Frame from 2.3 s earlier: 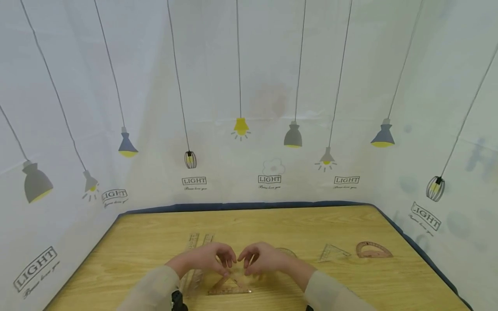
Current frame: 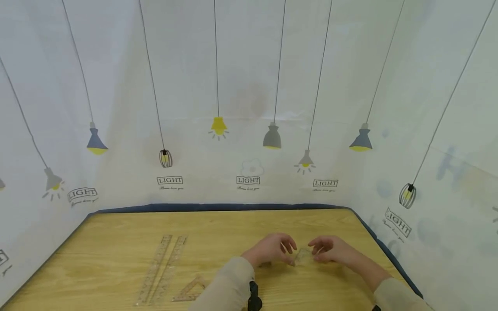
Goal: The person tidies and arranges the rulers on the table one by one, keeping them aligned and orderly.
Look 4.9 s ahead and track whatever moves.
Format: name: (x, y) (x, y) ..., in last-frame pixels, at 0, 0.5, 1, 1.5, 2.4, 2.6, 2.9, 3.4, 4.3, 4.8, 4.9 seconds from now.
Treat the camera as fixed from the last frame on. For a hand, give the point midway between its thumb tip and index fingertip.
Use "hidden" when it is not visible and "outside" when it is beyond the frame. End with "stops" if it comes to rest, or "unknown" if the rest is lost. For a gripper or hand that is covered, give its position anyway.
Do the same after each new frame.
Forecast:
clear triangular set square: (304, 257) (304, 257) (304, 258) (304, 258) (305, 257) (305, 257) (302, 257) (288, 261) (253, 275) (246, 284) (246, 284)
left hand: (294, 252) (293, 256) (292, 256) (293, 256) (294, 256) (293, 255) (288, 255) (276, 255) (248, 263) (239, 272) (239, 274)
right hand: (309, 246) (311, 247) (310, 251) (310, 252) (310, 248) (310, 246) (306, 247) (292, 251) (262, 264) (252, 274) (252, 274)

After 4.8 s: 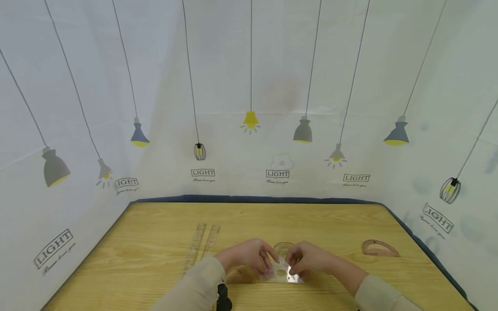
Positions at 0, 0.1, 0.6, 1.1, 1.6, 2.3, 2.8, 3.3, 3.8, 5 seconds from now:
left hand: (273, 261) (273, 263) (272, 264) (271, 265) (270, 265) (275, 253) (278, 243) stops
right hand: (286, 263) (286, 264) (286, 264) (285, 265) (286, 266) (285, 253) (290, 242) (296, 242) stops

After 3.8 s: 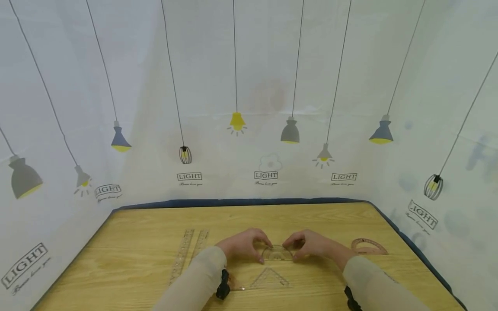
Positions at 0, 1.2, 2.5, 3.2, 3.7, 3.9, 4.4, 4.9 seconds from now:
clear protractor: (277, 253) (276, 253) (275, 251) (281, 251) (294, 258) (298, 262) (305, 269) (308, 273)
left hand: (269, 250) (269, 248) (268, 246) (275, 246) (285, 250) (288, 252) (296, 258) (299, 263)
right hand: (286, 246) (286, 247) (286, 246) (292, 246) (303, 253) (307, 254) (313, 261) (316, 265)

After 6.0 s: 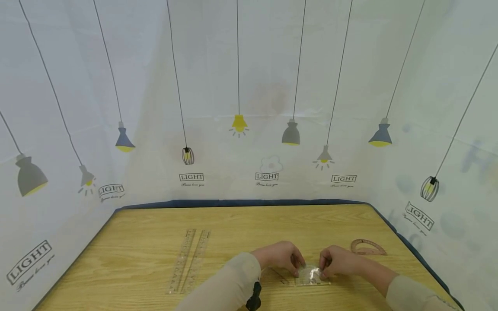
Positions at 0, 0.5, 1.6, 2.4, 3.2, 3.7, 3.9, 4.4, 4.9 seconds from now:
left hand: (300, 265) (300, 265) (309, 256) (346, 248) (357, 243) (354, 243) stops
right hand: (317, 267) (317, 268) (324, 260) (361, 246) (368, 240) stops

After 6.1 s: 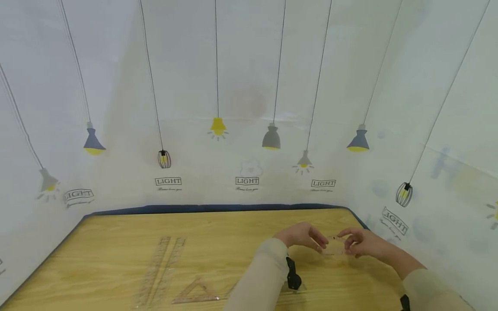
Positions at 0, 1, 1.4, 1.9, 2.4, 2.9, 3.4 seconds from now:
pink protractor: (335, 246) (323, 272) (324, 277) stops
left hand: (322, 242) (310, 262) (309, 267) stops
right hand: (337, 238) (325, 256) (323, 262) stops

